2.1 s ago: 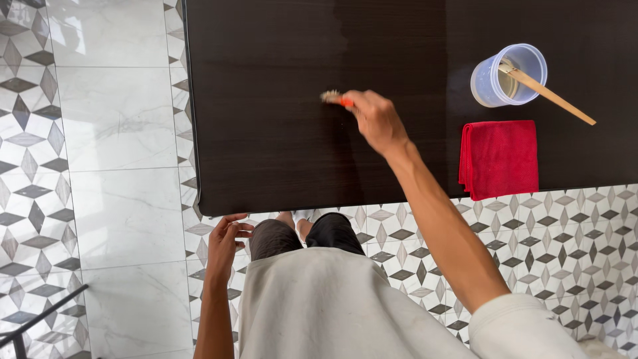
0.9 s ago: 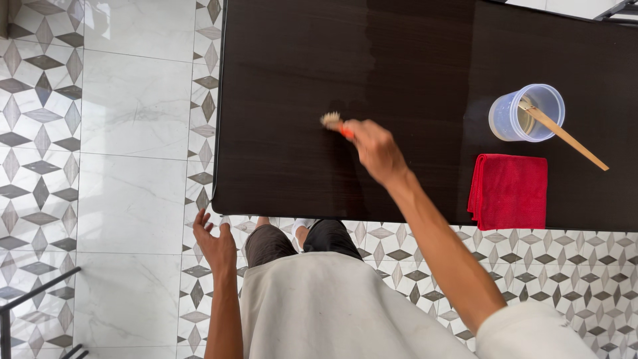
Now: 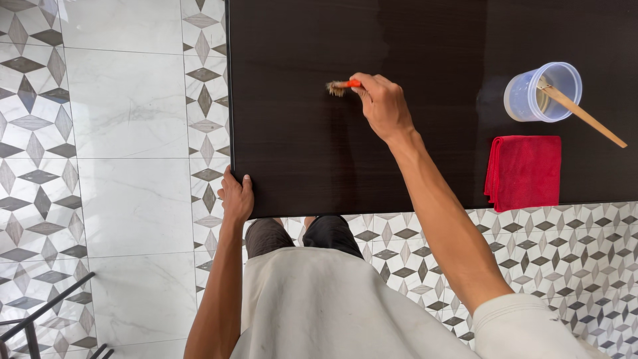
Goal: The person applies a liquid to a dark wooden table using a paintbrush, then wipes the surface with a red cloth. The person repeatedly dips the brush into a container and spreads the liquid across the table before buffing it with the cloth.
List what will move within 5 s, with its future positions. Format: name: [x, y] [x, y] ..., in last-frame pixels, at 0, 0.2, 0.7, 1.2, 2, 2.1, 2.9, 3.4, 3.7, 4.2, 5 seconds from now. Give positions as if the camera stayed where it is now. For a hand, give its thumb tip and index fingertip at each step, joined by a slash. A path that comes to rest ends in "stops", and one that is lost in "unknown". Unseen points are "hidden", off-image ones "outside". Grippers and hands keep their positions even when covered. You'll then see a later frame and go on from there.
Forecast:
orange-handled paintbrush: [346, 85] [339, 116] [332, 216] [321, 90] [309, 159] [305, 129] [308, 202] [308, 101] [301, 201] [298, 189] [281, 89]
right hand: [355, 86]/[352, 79] [349, 123]/[346, 113] [345, 219]/[340, 209] [326, 91]/[324, 84] [320, 156]/[318, 148] [313, 127]/[312, 119] [321, 203]/[319, 193] [315, 108]/[313, 100] [313, 209]/[307, 197] [298, 195]/[294, 186] [281, 93]/[276, 88]

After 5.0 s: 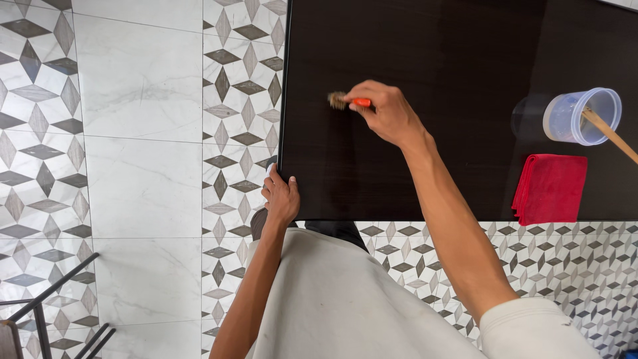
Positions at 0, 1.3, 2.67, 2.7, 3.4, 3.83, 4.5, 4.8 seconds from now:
orange-handled paintbrush: [350, 100] [327, 130] [292, 227] [292, 226] [280, 162] [283, 187] [281, 219] [331, 193]
left hand: [293, 179]/[274, 165] [291, 179]/[273, 164] [261, 204]/[265, 199] [261, 204]/[266, 199] [254, 204]/[262, 200] [244, 206]/[254, 201] stops
right hand: [349, 104]/[344, 98] [329, 141]/[322, 132] [296, 233]/[290, 228] [296, 235]/[290, 229] [285, 175]/[278, 169] [287, 195]/[281, 187] [287, 225]/[279, 220] [334, 193]/[332, 190]

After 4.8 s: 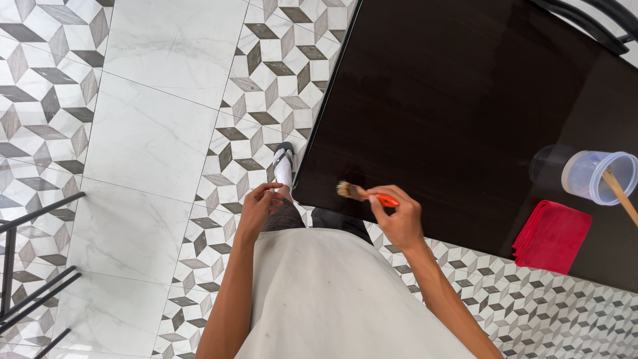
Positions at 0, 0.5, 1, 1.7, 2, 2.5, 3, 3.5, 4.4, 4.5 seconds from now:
orange-handled paintbrush: [368, 195] [334, 211] [398, 233] [421, 217] [374, 202] [397, 194] [368, 178] [412, 176] [413, 161] [447, 170]
left hand: [270, 190]/[281, 187] [280, 191]/[292, 187] [284, 188]/[296, 184] [285, 189]/[298, 183] [287, 190]/[301, 183] [286, 191]/[300, 184] [289, 182]/[303, 166] [289, 179]/[303, 167] [294, 174]/[306, 160] [296, 173]/[308, 160]
right hand: [370, 196]/[368, 193] [334, 214]/[335, 209] [396, 234]/[399, 228] [421, 218]/[423, 214] [370, 203]/[372, 198] [402, 196]/[401, 194] [365, 178]/[367, 173] [417, 176]/[415, 174] [418, 161]/[417, 159] [451, 170]/[451, 168]

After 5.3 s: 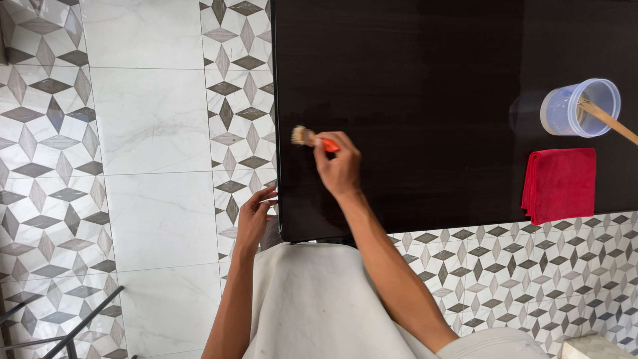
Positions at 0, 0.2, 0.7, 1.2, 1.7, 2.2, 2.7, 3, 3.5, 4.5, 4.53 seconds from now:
orange-handled paintbrush: [316, 141] [396, 135] [361, 120] [335, 114] [507, 136] [634, 99] [615, 95] [627, 94] [628, 97] outside [636, 99]
left hand: [265, 204]/[274, 187] [265, 204]/[274, 187] [264, 205]/[273, 188] [252, 213]/[260, 198] [277, 187]/[288, 177] [396, 171]/[403, 166] [418, 173]/[422, 168] [420, 174]/[423, 168] [416, 179]/[420, 174] [327, 165]/[335, 154] [319, 164]/[326, 152]
right hand: [318, 140]/[317, 137] [399, 133]/[398, 133] [360, 118]/[359, 119] [338, 110]/[337, 111] [510, 136]/[511, 131] [637, 101]/outside [614, 95]/[617, 90] [627, 95]/[631, 88] [632, 94]/[627, 92] outside outside

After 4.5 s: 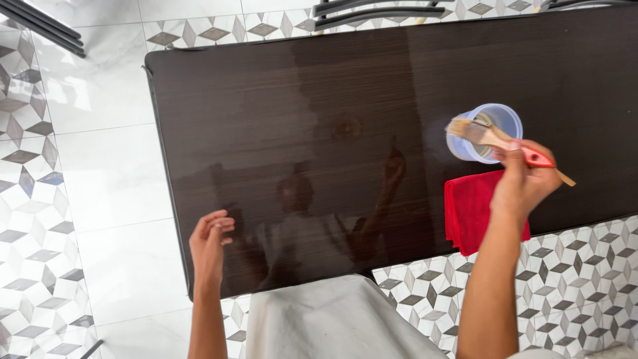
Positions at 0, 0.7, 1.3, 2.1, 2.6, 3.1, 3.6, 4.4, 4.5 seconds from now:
orange-handled paintbrush: [500, 143] [354, 157] [228, 176] [321, 151] [261, 158] [343, 137] [203, 152] [244, 114] [212, 117]
left hand: [217, 227]/[225, 214] [178, 200]/[171, 188] [171, 194]/[179, 189] [167, 222]/[172, 216] [190, 248]/[169, 236] [190, 251]/[172, 235] [189, 251]/[182, 234] [167, 154]/[180, 148] [170, 155]/[189, 163]
right hand: [507, 143]/[507, 141] [355, 156]/[356, 153] [225, 178]/[224, 174] [318, 149]/[318, 148] [265, 155]/[264, 153] [341, 134]/[341, 132] [203, 149]/[203, 146] [245, 113]/[244, 111] [212, 115]/[213, 112]

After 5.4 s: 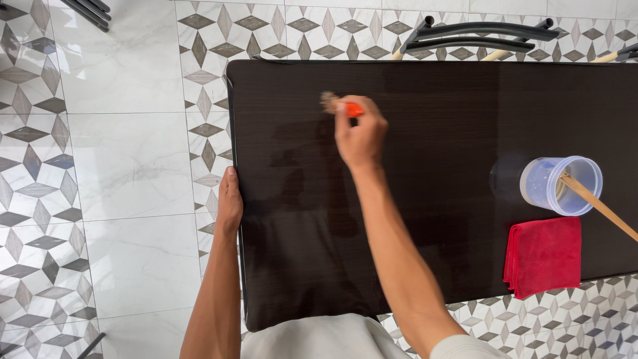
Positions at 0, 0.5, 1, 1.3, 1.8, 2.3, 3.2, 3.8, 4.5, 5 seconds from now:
orange-handled paintbrush: [342, 107] [373, 113] [307, 117] [336, 99] [375, 76] [355, 72] [267, 63] [240, 65] [284, 80] [303, 90]
right hand: [343, 104]/[343, 101] [379, 109]/[379, 110] [307, 115]/[306, 112] [341, 95]/[342, 94] [373, 70]/[375, 72] [360, 65]/[361, 67] [266, 55]/[267, 57] [233, 56]/[236, 57] [282, 75]/[282, 75] [307, 84]/[308, 82]

